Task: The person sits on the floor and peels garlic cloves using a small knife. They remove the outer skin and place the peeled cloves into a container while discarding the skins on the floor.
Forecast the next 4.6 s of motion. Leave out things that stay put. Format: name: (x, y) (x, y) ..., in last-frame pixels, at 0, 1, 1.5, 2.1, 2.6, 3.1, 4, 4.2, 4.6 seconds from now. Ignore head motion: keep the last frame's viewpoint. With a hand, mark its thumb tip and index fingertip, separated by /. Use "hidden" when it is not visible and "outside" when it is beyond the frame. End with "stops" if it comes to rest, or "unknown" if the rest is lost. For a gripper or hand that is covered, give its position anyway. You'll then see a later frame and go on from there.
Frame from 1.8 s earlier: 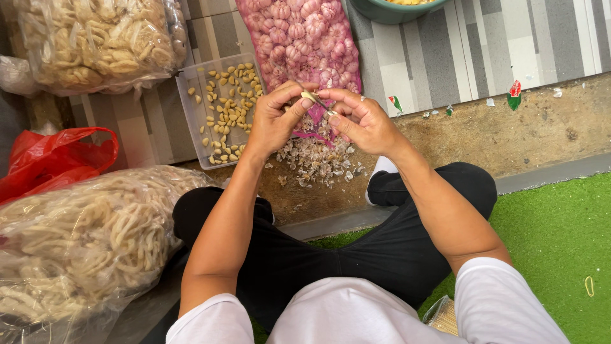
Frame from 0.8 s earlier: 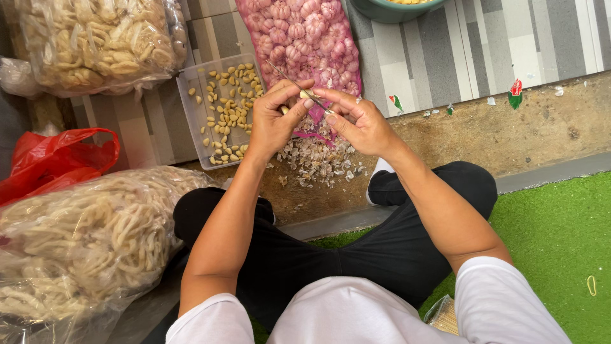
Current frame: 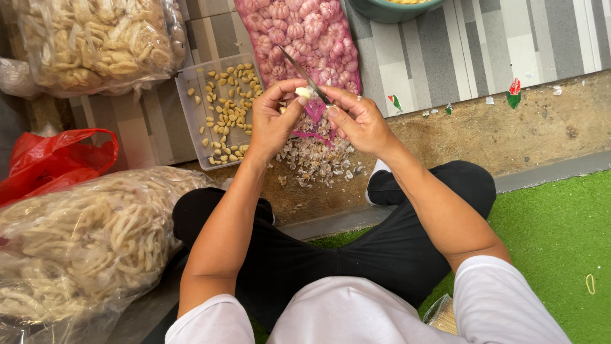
small paring knife: (314, 86) (316, 94) (301, 115) (311, 106) (308, 103) (307, 99) (305, 104) stops
garlic clove: hidden hidden hidden (296, 92) (298, 99) (306, 102) (308, 107) (309, 108) (315, 113)
left hand: (304, 100)/(304, 85) (302, 108)/(298, 77) (247, 90)/(247, 83) (290, 94)/(295, 87) (297, 101)/(300, 96) (309, 108)/(308, 96) (307, 108)/(306, 103) (308, 109)/(308, 106) (313, 112)/(312, 109)
right hand: (329, 112)/(319, 88) (328, 115)/(319, 91) (322, 131)/(317, 128) (330, 120)/(320, 116) (324, 119)/(318, 109) (324, 119)/(316, 94) (323, 124)/(315, 101) stops

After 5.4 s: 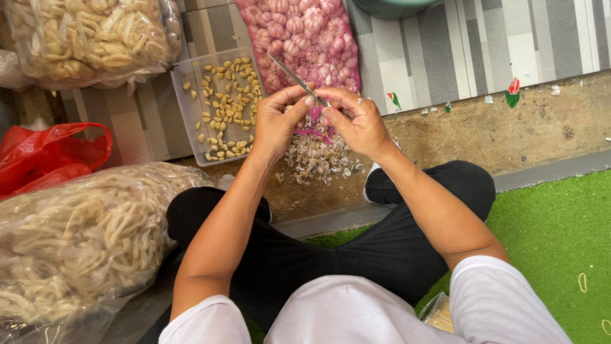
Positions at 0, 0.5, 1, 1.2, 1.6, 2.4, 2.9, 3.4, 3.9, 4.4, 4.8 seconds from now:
small paring knife: (306, 88) (321, 82) (315, 99) (325, 106) (311, 115) (314, 58) (283, 76) (283, 69) stops
garlic clove: (312, 98) hidden hidden hidden hidden (302, 94) (285, 84) (286, 80) (285, 81) (289, 85) (291, 90)
left hand: (311, 101)/(312, 87) (290, 94)/(294, 91) (310, 161)/(312, 159) (328, 164)/(329, 164) (336, 173)/(333, 172) (304, 99)/(303, 93) (283, 89)/(284, 78) (284, 87)/(288, 76) (281, 86)/(290, 80) (287, 90)/(293, 82) (292, 92)/(294, 80)
right hand: (324, 114)/(318, 92) (334, 103)/(327, 95) (330, 112)/(338, 114) (333, 114)/(341, 111) (335, 129)/(332, 125) (329, 81)/(317, 66) (305, 101)/(294, 81) (305, 97)/(293, 76) (305, 99)/(293, 78) (305, 99)/(295, 81) (306, 96)/(298, 84)

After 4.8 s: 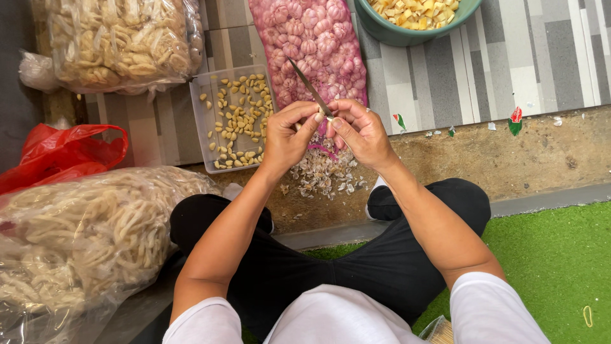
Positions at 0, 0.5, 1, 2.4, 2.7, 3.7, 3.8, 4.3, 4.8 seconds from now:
small paring knife: (316, 97) (314, 94) (322, 109) (320, 107) (324, 110) (324, 109) (318, 101) stops
left hand: (321, 116)/(324, 106) (316, 111)/(319, 104) (315, 111)/(318, 102) (312, 108)/(312, 99) (312, 108)/(313, 99) (313, 110)/(316, 99) (314, 110)/(317, 99) (314, 111)/(317, 100) (319, 114)/(315, 104)

